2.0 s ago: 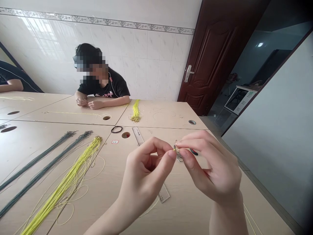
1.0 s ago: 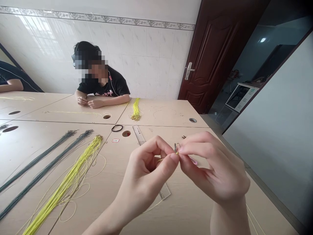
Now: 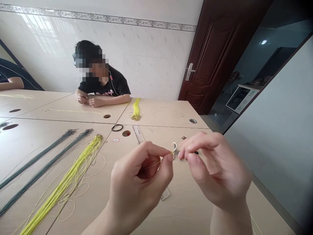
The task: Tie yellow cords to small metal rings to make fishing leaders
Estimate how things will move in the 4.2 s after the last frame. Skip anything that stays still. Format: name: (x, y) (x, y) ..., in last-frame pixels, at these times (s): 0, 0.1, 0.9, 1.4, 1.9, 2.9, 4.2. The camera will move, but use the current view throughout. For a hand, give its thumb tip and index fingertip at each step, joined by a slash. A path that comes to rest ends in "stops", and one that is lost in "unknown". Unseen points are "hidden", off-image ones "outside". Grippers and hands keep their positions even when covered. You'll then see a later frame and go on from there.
left hand: (163, 157)/(168, 165) (162, 155)/(168, 164) (164, 158)/(170, 164) (165, 158)/(172, 166) (166, 157)/(172, 164) (168, 154)/(167, 172) (172, 153)/(168, 172)
right hand: (185, 155)/(186, 157) (186, 153)/(183, 151) (178, 155)/(177, 159) (182, 158)/(182, 161) (177, 157)/(178, 162) (177, 155)/(177, 158) (177, 157)/(179, 160)

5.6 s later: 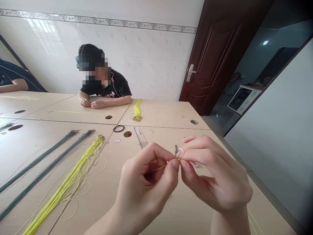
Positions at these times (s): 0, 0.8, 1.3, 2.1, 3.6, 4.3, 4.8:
small metal ring with yellow cord: (179, 157) (179, 154) (173, 156) (161, 149) (167, 160) (166, 151) (176, 136)
red and black pliers: hidden hidden (191, 143) (192, 148) (185, 166) (182, 169) (187, 157)
left hand: (173, 160)/(172, 174) (170, 157)/(173, 171) (167, 157)/(168, 175) (158, 147)/(154, 163) (159, 161)/(149, 175) unknown
right hand: (182, 161)/(182, 167) (189, 141)/(188, 147) (189, 143)/(191, 141) (210, 135)/(178, 137) (184, 156)/(177, 157) (176, 173)/(173, 175) (180, 167)/(175, 166)

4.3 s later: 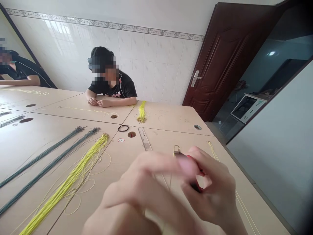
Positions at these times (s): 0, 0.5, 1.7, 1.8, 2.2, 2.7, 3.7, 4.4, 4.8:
small metal ring with yellow cord: (176, 152) (186, 138) (167, 138) (168, 138) (173, 140) (184, 151) (200, 161) (191, 157) (188, 157)
red and black pliers: (192, 171) (196, 160) (194, 149) stops
right hand: (186, 175)/(184, 175) (190, 168)/(186, 167) (189, 150)/(192, 149) (189, 151)/(193, 150) (188, 151)/(192, 148) (191, 146)/(183, 146) (202, 165)/(202, 169) (195, 159)/(192, 160) (195, 162)/(196, 160)

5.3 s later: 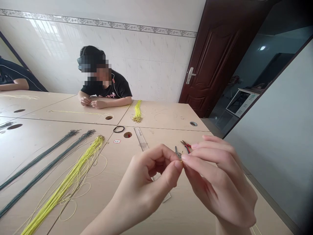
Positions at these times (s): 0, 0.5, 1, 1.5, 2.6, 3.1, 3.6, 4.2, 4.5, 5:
small metal ring with yellow cord: (182, 159) (184, 159) (166, 145) (98, 125) (143, 134) (138, 133) (162, 137) (154, 133) (149, 134) (144, 135)
clear plastic ruler: (150, 160) (150, 160) (150, 160) (150, 160) (155, 179) (160, 166) (164, 132) (151, 124) (149, 119) (260, 135)
left hand: (181, 159)/(180, 176) (181, 161)/(181, 176) (161, 149)/(162, 165) (101, 131)/(97, 159) (141, 138)/(145, 150) (136, 135)/(141, 147) (162, 138)/(163, 149) (153, 132)/(158, 144) (149, 134)/(153, 148) (140, 134)/(147, 144)
right hand: (186, 163)/(181, 159) (183, 162)/(184, 164) (180, 146)/(179, 148) unknown

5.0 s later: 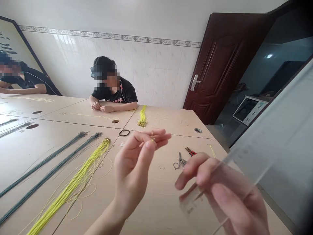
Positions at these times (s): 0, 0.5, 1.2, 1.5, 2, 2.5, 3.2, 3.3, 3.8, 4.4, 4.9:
small metal ring with yellow cord: (154, 139) (187, 166) (200, 178) (200, 178) (199, 178) (199, 178) (198, 179) (198, 178) (200, 177) (147, 146) (148, 148)
clear plastic ruler: hidden (276, 194) (276, 189) (275, 189) hidden hidden hidden hidden hidden (162, 143) (152, 167)
left hand: (150, 138)/(157, 147) (184, 165)/(193, 181) (194, 180)/(205, 195) (195, 182)/(204, 197) (194, 181)/(204, 196) (195, 178)/(203, 194) (195, 175)/(204, 192) (195, 177)/(203, 194) (201, 159)/(195, 168) (144, 146)/(158, 152) (146, 150)/(158, 157)
right hand: (212, 182)/(200, 194) (226, 188)/(228, 190) (232, 189)/(236, 191) (251, 187)/(232, 191) unknown

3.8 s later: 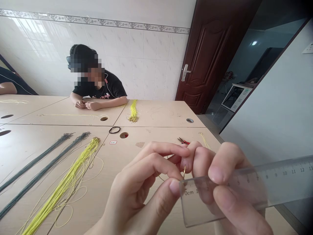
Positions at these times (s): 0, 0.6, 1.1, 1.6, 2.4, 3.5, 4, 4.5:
small metal ring with yellow cord: (184, 174) (119, 144) (119, 146) (158, 153) (176, 159) stops
clear plastic ruler: hidden (153, 137) (145, 161) stops
left hand: (184, 153)/(180, 162) (119, 144)/(132, 150) (118, 148)/(132, 156) (153, 157)/(164, 166) (170, 162)/(177, 174) (170, 161)/(176, 175) (170, 164)/(175, 175) (173, 160)/(174, 175)
right hand: (219, 186)/(221, 185) (150, 154)/(153, 160) (140, 179)/(143, 181) (153, 152)/(153, 159) (183, 162)/(185, 171) (184, 165)/(182, 167) (179, 166)/(178, 171) (182, 165)/(180, 166)

